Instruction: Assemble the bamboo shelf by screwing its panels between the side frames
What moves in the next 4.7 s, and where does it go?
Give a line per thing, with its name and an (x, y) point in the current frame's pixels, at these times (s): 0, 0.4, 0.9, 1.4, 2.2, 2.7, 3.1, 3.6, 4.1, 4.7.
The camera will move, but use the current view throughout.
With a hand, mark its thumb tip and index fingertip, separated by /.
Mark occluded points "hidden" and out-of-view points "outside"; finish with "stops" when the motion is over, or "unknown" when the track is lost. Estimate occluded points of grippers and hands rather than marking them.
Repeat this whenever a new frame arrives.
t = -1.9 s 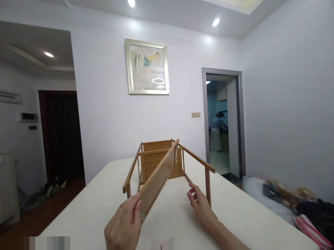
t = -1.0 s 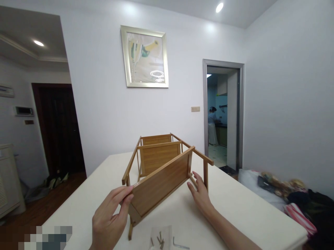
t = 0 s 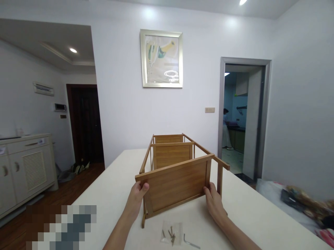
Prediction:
left hand: (148, 182)/(150, 179) (148, 187)/(150, 178) (149, 182)/(149, 186) (148, 179)/(150, 189) (149, 178)/(150, 187) (152, 181)/(151, 186) (158, 192)/(156, 184) (158, 193)/(155, 186) (158, 193)/(154, 186) (158, 201)/(156, 194)
right hand: (206, 186)/(205, 186) (205, 188)/(204, 184) (204, 184)/(202, 180) (204, 181)/(207, 187) (205, 182)/(208, 189) (206, 182)/(210, 192) (205, 184)/(205, 189) (224, 195)/(224, 192) (222, 201)/(220, 200) (226, 213)/(221, 204)

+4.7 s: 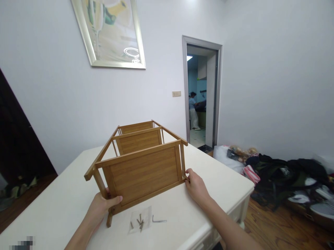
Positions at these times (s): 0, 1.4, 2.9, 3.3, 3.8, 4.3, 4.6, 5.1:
bamboo shelf panel: (145, 176) (150, 170) (147, 174) (148, 174) (147, 173) (150, 173) stops
right hand: (189, 180)/(185, 175) (181, 174)/(181, 176) (183, 171)/(181, 175) (183, 172)/(182, 177) (183, 169)/(181, 174) (183, 170)/(181, 175) (186, 168)/(183, 169) (182, 170)/(182, 177)

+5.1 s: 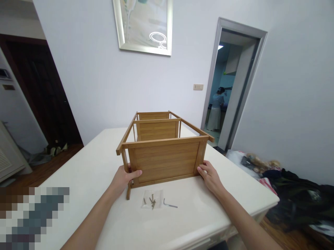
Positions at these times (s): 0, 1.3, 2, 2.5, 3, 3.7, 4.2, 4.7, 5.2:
bamboo shelf panel: (166, 161) (167, 159) (167, 160) (169, 162) (169, 169) (168, 165) (169, 163) (168, 158) (168, 156)
left hand: (143, 170)/(142, 165) (144, 173)/(143, 166) (144, 172)/(143, 166) (139, 167)/(140, 168) (133, 161)/(137, 168) unknown
right hand: (198, 166)/(197, 173) (198, 165)/(196, 167) (194, 167)/(196, 171) (199, 166)/(201, 173) (204, 167)/(203, 162) (207, 161)/(201, 157) (208, 158)/(201, 154) (216, 142)/(206, 151) (202, 166)/(197, 160)

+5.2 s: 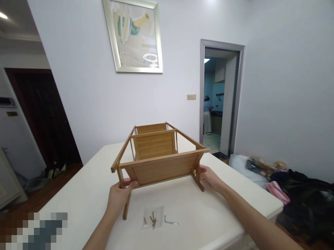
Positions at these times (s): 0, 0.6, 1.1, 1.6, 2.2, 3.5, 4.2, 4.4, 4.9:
bamboo shelf panel: (165, 169) (163, 169) (165, 171) (166, 174) (163, 179) (162, 180) (161, 178) (159, 178) (165, 174)
left hand: (136, 180)/(132, 181) (136, 181)/(132, 182) (137, 184)/(132, 187) (138, 188)/(135, 189) (140, 193)/(138, 191) (138, 190)/(138, 186) (137, 194)/(139, 181) stops
right hand: (200, 176)/(195, 170) (193, 176)/(194, 176) (193, 175)/(193, 175) (195, 175)/(193, 174) (194, 179)/(193, 176) (205, 155)/(199, 147) (199, 152)/(199, 146) (196, 151)/(197, 144) (191, 160)/(192, 150)

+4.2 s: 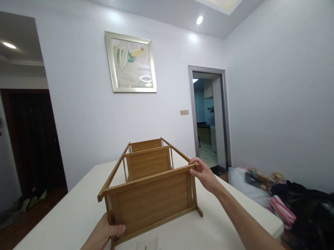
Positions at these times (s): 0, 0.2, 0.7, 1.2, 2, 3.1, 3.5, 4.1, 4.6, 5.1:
bamboo shelf panel: (153, 202) (152, 202) (158, 196) (156, 197) (150, 197) (148, 197) (145, 201) stops
small metal screw: hidden hidden hidden hidden hidden hidden outside (163, 208) (168, 170) (167, 171)
left hand: (126, 225)/(129, 207) (126, 224)/(129, 208) (126, 225)/(130, 207) (124, 216)/(127, 208) (119, 215)/(120, 209) (119, 218)/(122, 206) (119, 216)/(122, 207) (119, 216)/(121, 206) (117, 213)/(118, 204) (110, 202)/(107, 195)
right hand: (190, 169)/(191, 163) (188, 168)/(189, 161) (185, 178)/(185, 167) (181, 190)/(181, 182) (177, 192)/(178, 189) (150, 240)/(145, 248) (149, 246)/outside (167, 208)/(166, 213) (171, 172)/(168, 164) (171, 173)/(168, 165)

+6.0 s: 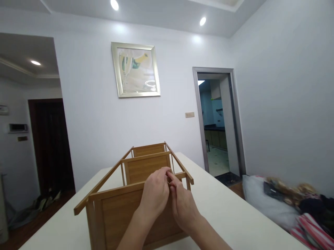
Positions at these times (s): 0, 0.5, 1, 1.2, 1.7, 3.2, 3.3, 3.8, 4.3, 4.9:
small metal screw: (183, 179) (200, 176) (190, 177) (189, 179) (185, 183) (183, 185) (183, 184) (181, 182) stops
left hand: (165, 175)/(172, 171) (178, 176)/(179, 179) (181, 177)/(183, 172) (178, 178)/(179, 172) (175, 179)/(177, 173) (172, 184)/(172, 181) (173, 184)/(172, 181) (171, 185)/(171, 183) (170, 185)/(171, 186) (170, 185)/(169, 186)
right hand: (173, 188)/(169, 172) (206, 172)/(204, 171) (195, 174)/(191, 173) (194, 177)/(189, 175) (190, 182)/(185, 179) (187, 182)/(181, 179) (187, 182)/(181, 179) (184, 181)/(179, 178) stops

